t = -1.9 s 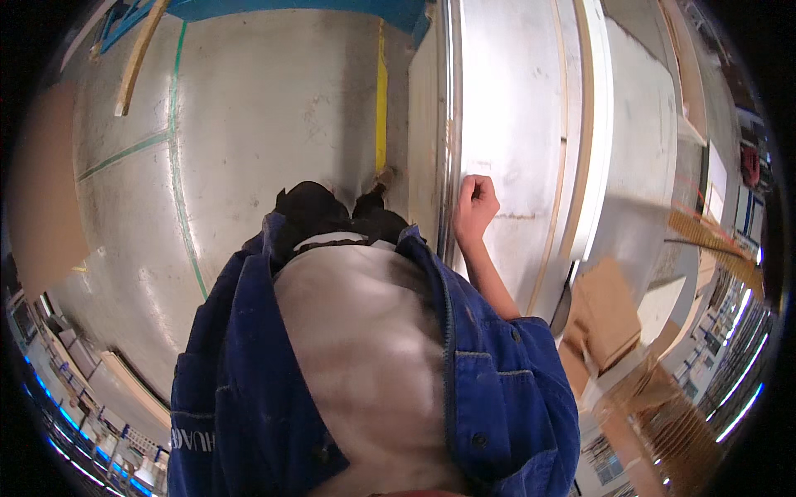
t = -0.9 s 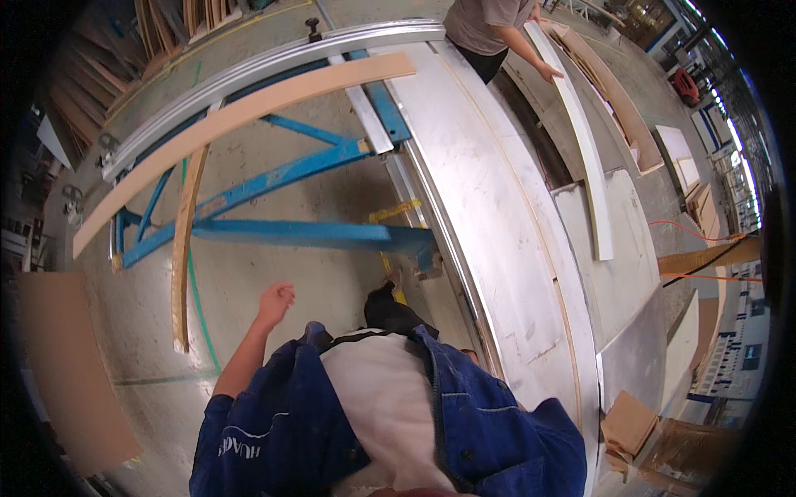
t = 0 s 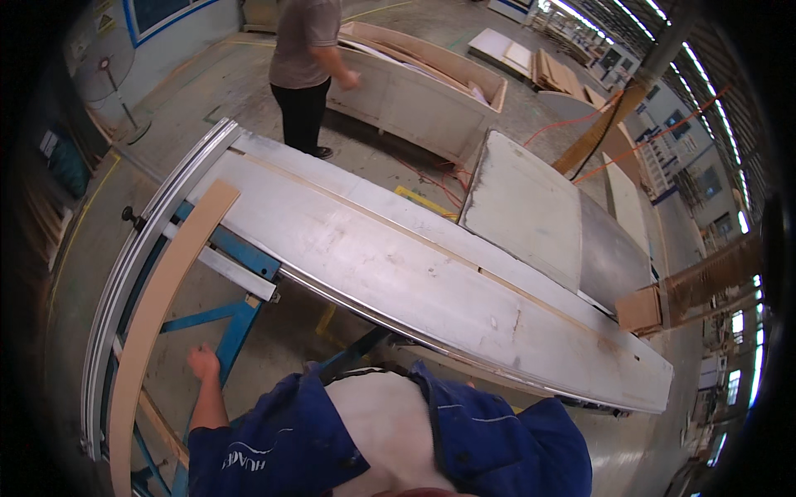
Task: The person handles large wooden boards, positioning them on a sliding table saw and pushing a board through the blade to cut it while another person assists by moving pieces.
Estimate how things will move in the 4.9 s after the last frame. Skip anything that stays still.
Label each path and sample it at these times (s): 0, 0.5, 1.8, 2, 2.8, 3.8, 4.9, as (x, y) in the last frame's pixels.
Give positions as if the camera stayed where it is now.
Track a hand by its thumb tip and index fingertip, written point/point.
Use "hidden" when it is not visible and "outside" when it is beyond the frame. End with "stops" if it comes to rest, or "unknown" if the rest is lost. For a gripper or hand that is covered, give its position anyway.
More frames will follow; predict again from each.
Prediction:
silver sliding saw table with blue frame and fence: (249, 257) (249, 257) (250, 257) (241, 252) (265, 255) (248, 259) (219, 265)
left hand: (205, 344)/(199, 350) (214, 334)/(215, 347) (247, 361)/(226, 346) (245, 318)/(221, 283) (200, 402)/(202, 406) (199, 417)/(202, 427) (159, 443)/(137, 433)
right hand: (427, 376)/(429, 380) (449, 396)/(449, 400) (394, 331)/(398, 331) (393, 332)/(398, 333) (357, 368)/(364, 369) (232, 343)/(226, 322) (234, 351)/(235, 314)

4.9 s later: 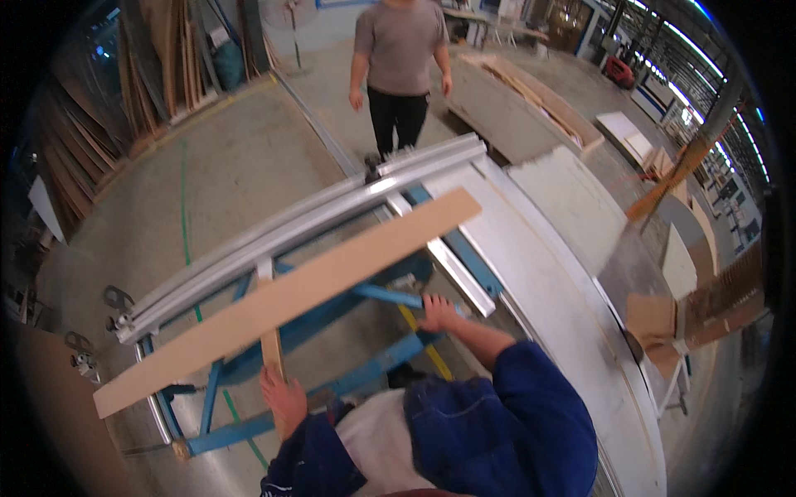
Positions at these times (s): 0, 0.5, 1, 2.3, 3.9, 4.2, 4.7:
long narrow tan board: (296, 292) (296, 292) (296, 292) (292, 298) (330, 264) stops
left hand: (291, 383)/(269, 367) (288, 384)/(268, 366) (284, 381)/(261, 366) (305, 304)/(302, 280) (313, 267)/(296, 263) stops
right hand: (417, 325)/(426, 297) (416, 322)/(425, 303) (417, 322)/(421, 315) (428, 266)/(431, 232) (441, 212)/(455, 196) (467, 232)/(481, 226) (464, 250)/(459, 247)

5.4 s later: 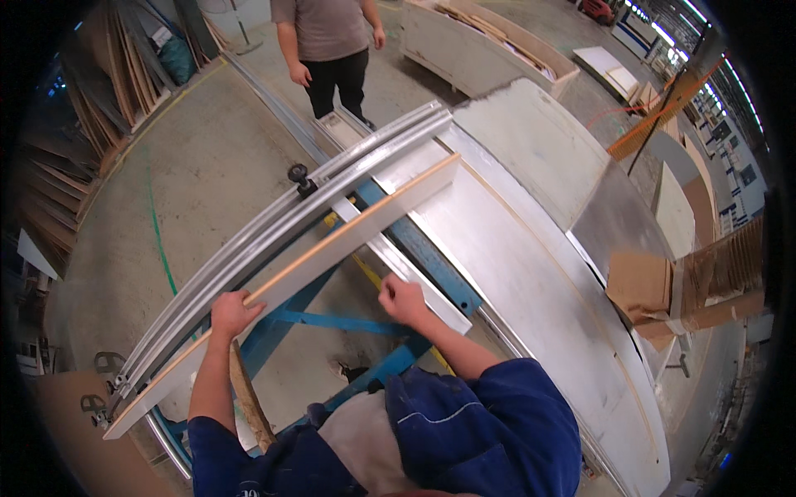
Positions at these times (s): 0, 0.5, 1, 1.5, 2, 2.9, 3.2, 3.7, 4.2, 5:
long narrow tan board: (284, 283) (280, 285) (284, 283) (291, 278) (283, 285) (270, 296) stops
right hand: (384, 292)/(386, 289) (371, 321)/(375, 317) (372, 319)/(375, 316) (429, 219)/(447, 203) (391, 252)/(396, 236) (363, 321)/(370, 318) (363, 321)/(369, 318) (372, 304)/(372, 301) stops

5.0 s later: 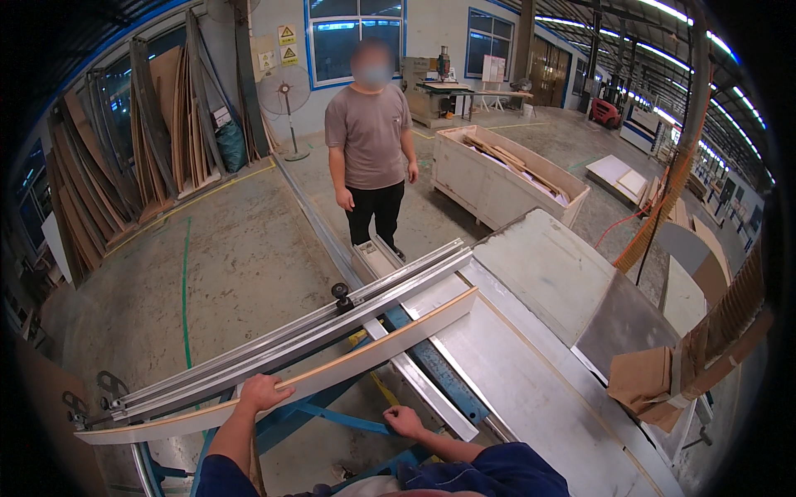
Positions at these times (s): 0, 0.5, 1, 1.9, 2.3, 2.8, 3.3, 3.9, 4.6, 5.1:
long narrow tan board: (298, 388) (299, 387) (296, 401) (310, 415) (306, 420) (306, 420) (306, 420) (306, 420) (307, 421) (300, 420)
left hand: (295, 391)/(278, 388) (294, 393)/(279, 387) (288, 414)/(292, 399) (319, 422)/(308, 380) (350, 403)/(343, 338) (345, 402)/(330, 329) (339, 401)/(324, 327) (336, 456)/(329, 429) (330, 420)/(311, 389) (284, 450)/(271, 424)
right hand: (386, 415)/(387, 414) (385, 416)/(387, 415) (374, 427)/(382, 424) (386, 406)/(384, 388) (380, 389)/(361, 335) (380, 390)/(364, 328) (383, 389)/(367, 323) (388, 458)/(376, 446) (387, 439)/(381, 422) (381, 437)/(398, 438)

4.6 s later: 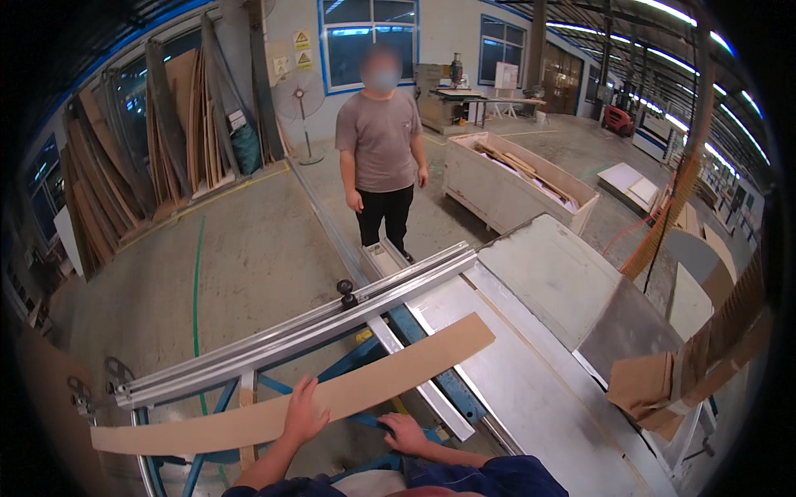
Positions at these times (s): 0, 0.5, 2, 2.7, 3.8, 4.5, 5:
long narrow tan board: (305, 409) (300, 412) (288, 387) (306, 411) (309, 408) (308, 410) (298, 409)
left hand: (329, 413)/(313, 380) (284, 442)/(272, 415) (256, 403)/(254, 394) (274, 441)/(273, 415) (315, 409)/(309, 392) (289, 421)/(275, 402) (296, 470)/(291, 457)
right hand: (385, 435)/(380, 419) (379, 434)/(397, 436) (379, 421)/(399, 437) (383, 418)/(386, 399) (390, 417)/(382, 411) (382, 437)/(386, 425) (380, 437)/(386, 430)

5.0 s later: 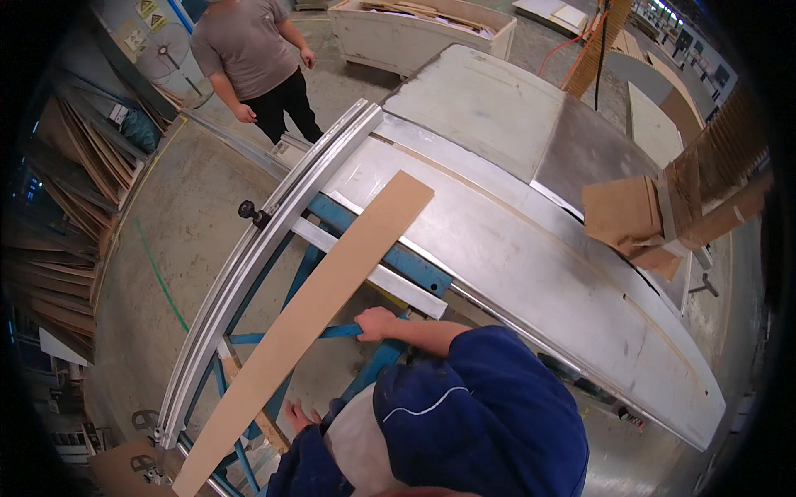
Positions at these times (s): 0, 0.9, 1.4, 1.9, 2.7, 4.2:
long narrow tan board: (302, 326) (302, 326) (302, 326) (295, 358) (280, 323) (272, 329)
left hand: (311, 408)/(300, 398) (336, 409)/(334, 411) (277, 414)/(270, 413) (242, 424)/(243, 416) (234, 395)/(243, 385) (343, 416)/(341, 421)
right hand: (362, 340)/(365, 329) (367, 334)/(373, 320) (376, 319)/(386, 307) (380, 329)/(389, 317) (374, 339)/(386, 326) (379, 338)/(387, 324)

